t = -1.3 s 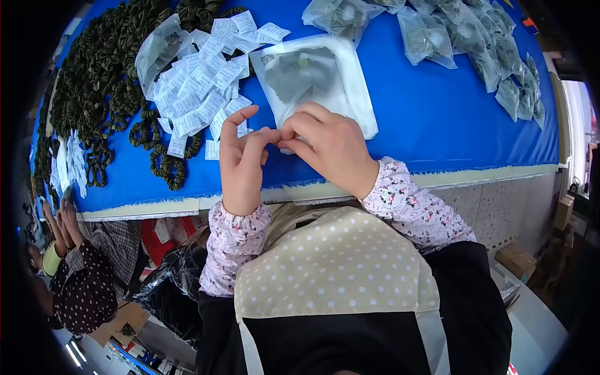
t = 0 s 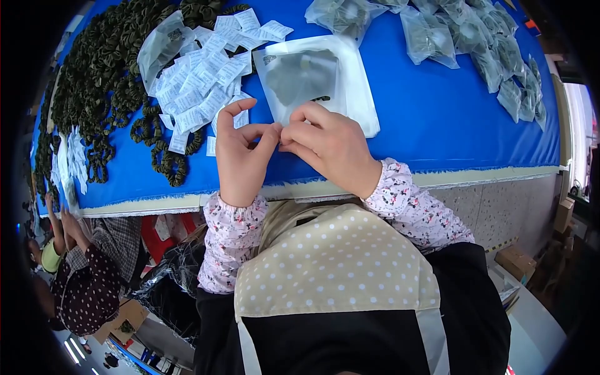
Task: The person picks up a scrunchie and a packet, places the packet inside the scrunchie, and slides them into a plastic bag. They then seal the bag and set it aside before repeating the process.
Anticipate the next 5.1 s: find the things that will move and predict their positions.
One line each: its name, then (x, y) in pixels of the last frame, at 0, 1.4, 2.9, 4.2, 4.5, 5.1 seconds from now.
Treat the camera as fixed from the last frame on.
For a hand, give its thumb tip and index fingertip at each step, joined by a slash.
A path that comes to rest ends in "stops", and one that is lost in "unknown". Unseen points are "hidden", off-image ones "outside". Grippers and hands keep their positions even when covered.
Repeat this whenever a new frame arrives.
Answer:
frosted plastic bag with scrunchies: (300, 89) (306, 87) (302, 73) (308, 71) (313, 81) (383, 38)
left hand: (274, 130)/(251, 106) (289, 134)/(301, 122) (278, 103)/(276, 108) (264, 86)/(272, 81) (278, 104)/(283, 99) (208, 90)/(207, 60)
right hand: (290, 145)/(293, 142) (381, 110)/(375, 95) (349, 87)/(359, 90) (343, 94)/(355, 80) (353, 95)/(356, 99) (410, 71)/(393, 78)

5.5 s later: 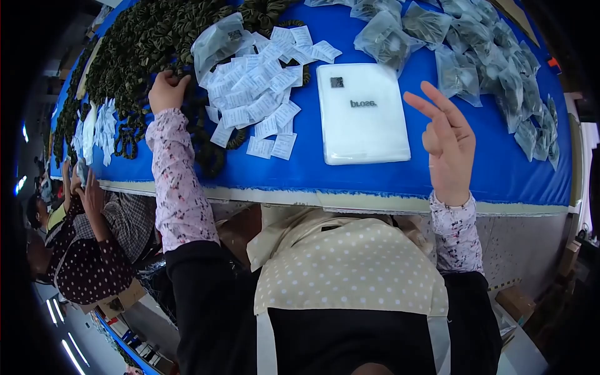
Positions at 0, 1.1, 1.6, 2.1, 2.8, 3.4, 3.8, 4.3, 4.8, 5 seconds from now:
frosted plastic bag with scrunchies: (442, 84) (502, 127) stops
thin olive scrunchie: (178, 79) (210, 127) (208, 124) (191, 124) (330, 109) (383, 144) (401, 167) (436, 175) (400, 186) (380, 179)
large olive scrunchie: hidden hidden (268, 2) (265, 7) (367, 150) (381, 141) (400, 163) (434, 173) (397, 183) (378, 177)
small white packet: (221, 135) (218, 138) (209, 112) (201, 128) (320, 113) (356, 154) (389, 171) (433, 180) (391, 189) (366, 183)
left hand: (182, 78)/(172, 76) (229, 138)/(219, 124) (224, 135)/(212, 115) (203, 134)/(189, 115) (338, 133)/(337, 111) (392, 190)/(403, 182) (361, 168)/(366, 151) (353, 153)/(360, 139) (343, 151)/(353, 138) (344, 152)/(359, 130)
right hand: (434, 114)/(423, 88) (396, 148)/(389, 120) (292, 8)/outside (281, 4)/(295, 7) (386, 157)/(388, 155) (397, 162)/(393, 141) (413, 168)/(408, 150) (449, 177)/(441, 164) (410, 182)/(403, 165) (392, 173)/(385, 156)

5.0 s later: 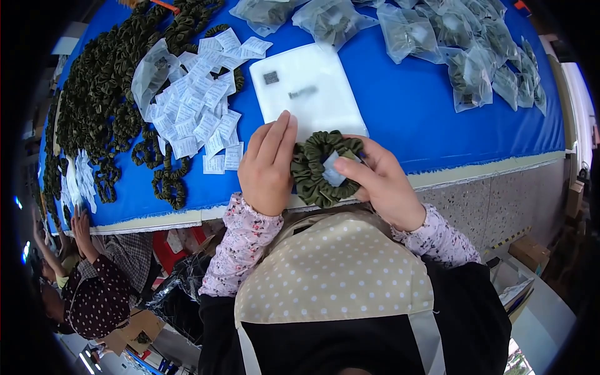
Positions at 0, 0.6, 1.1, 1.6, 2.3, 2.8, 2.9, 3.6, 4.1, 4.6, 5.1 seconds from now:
thin olive scrunchie: (330, 169) (331, 140) (316, 114) hidden hidden hidden hidden hidden hidden hidden hidden
large olive scrunchie: (325, 168) (327, 139) (314, 112) (289, 83) (282, 89) (281, 89) (281, 90) (285, 95) (287, 92) (288, 94) (286, 97)
small white packet: (335, 169) (335, 128) (315, 111) (301, 87) (287, 90) (286, 93) (286, 93) (290, 99) stops
frosted plastic bag: (307, 97) (302, 85) (300, 90) (295, 87) (287, 95) (285, 96) (285, 97) (289, 99) (293, 112) stops
left hand: (290, 148)/(297, 122) (299, 156)/(312, 122) (299, 150)/(302, 111) (303, 153)/(312, 117) (273, 151)/(254, 126) (264, 152)/(245, 124) (264, 151)/(244, 123) (277, 152)/(252, 121) (264, 152)/(248, 127) (271, 157)/(276, 153) (272, 161)/(274, 161)
right hand: (339, 161)/(333, 141) (338, 127)/(333, 129) (340, 128)/(336, 123) (321, 138)/(310, 117) (290, 156)/(287, 147) (286, 160)/(287, 155) (285, 160)/(286, 156) (292, 163)/(297, 163) (526, 106)/(519, 99) (360, 141)/(354, 128) (338, 136)/(327, 135)

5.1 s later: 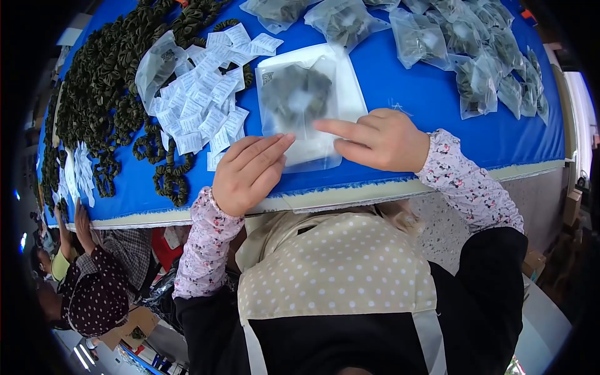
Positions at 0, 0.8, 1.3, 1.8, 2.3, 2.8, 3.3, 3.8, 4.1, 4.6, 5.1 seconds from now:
large olive scrunchie: (296, 97) (298, 95) (296, 85) (303, 83) (393, 16) hidden hidden hidden hidden hidden hidden
small white packet: (299, 101) (303, 104) (300, 94) (307, 91) hidden hidden hidden hidden hidden hidden hidden
frosted plastic bag: (298, 112) (298, 95) (297, 87) (304, 85) (394, 19) hidden hidden hidden hidden hidden hidden
thin olive scrunchie: hidden hidden hidden (164, 185) (164, 185) (171, 174) (172, 174) (148, 174) (156, 157) (280, 144) (331, 156)
large olive scrunchie: hidden hidden hidden hidden hidden hidden (192, 12) (224, 33) (255, 55) (328, 121) (341, 141)
small white packet: hidden hidden hidden hidden hidden (180, 159) (176, 156) (144, 165) (159, 149) (275, 149) (324, 140)
left hand: (280, 161)/(282, 161) (276, 122)/(269, 127) (273, 112)/(265, 91) (269, 111)/(257, 85) (221, 118)/(215, 95) (182, 168)/(173, 163) (184, 175)/(176, 163) (167, 183)/(153, 175) (181, 167)/(169, 159) (284, 190)/(280, 189) (323, 189)/(320, 177)
right hand: (346, 138)/(337, 137) (344, 104)/(348, 105) (332, 87)/(343, 77) (340, 94)/(347, 93) (440, 66)/(438, 57) (317, 89)/(314, 78) (210, 10)/(213, 10) (192, 16)/(194, 14) outside (345, 136)/(323, 129) (360, 153)/(342, 149)

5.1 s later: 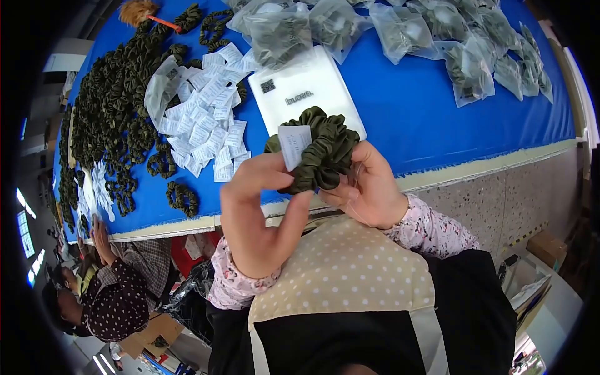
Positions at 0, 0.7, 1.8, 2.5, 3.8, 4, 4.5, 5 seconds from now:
thin olive scrunchie: (302, 159) (321, 156) (353, 180) (334, 171) hidden hidden hidden hidden
large olive scrunchie: (323, 145) (328, 143) (354, 176) (336, 167) (294, 115) (286, 107) stops
small white packet: (294, 145) (320, 150) (357, 180) (339, 164) (297, 115) (295, 111) (290, 103) (290, 107)
frosted plastic bag: (302, 91) (302, 91) (307, 105) (306, 98) (300, 115) (288, 110) (293, 112) (291, 115)
left hand: (300, 190)/(291, 179) (292, 143)/(281, 118) (300, 152)/(305, 133) (296, 156)/(305, 122) (321, 176)/(328, 141) (307, 175)/(310, 145) (281, 177)/(266, 154) (279, 174)/(264, 147)
right hand: (344, 154)/(324, 152) (350, 153)/(329, 147) (361, 181)/(357, 170) (348, 163)/(346, 167) (324, 152)/(313, 157) (316, 151)/(302, 153) (298, 179)/(291, 169) (294, 179)/(291, 174)

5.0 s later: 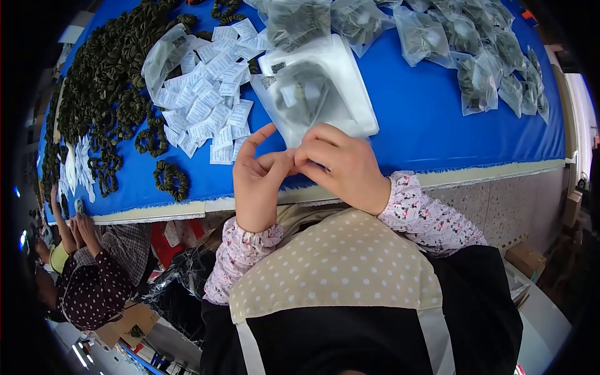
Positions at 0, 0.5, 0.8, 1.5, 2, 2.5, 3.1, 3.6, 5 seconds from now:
large olive scrunchie: (303, 92) (307, 88) (305, 86) (308, 88) (303, 88) (304, 87) (306, 85) (313, 84) (307, 84)
frosted plastic bag: (303, 101) (306, 100) (304, 101) (307, 100) (303, 102) (304, 102) (305, 101) (312, 98) (305, 86)
left hand: (289, 160)/(272, 131) (284, 148)/(260, 116) (273, 147)/(257, 118) (288, 153)/(288, 150) (279, 152)/(275, 153) (289, 154)/(282, 154) (300, 162)/(298, 158) (296, 154)/(293, 158) (285, 108)/(274, 106)
right hand: (304, 167)/(303, 162) (312, 171)/(314, 170) (490, 105)/(487, 100) (365, 135)/(358, 127) (349, 137)/(354, 136) (350, 122)/(357, 121) (351, 129)/(357, 128) (355, 128)/(361, 128) (344, 87)/(350, 91)

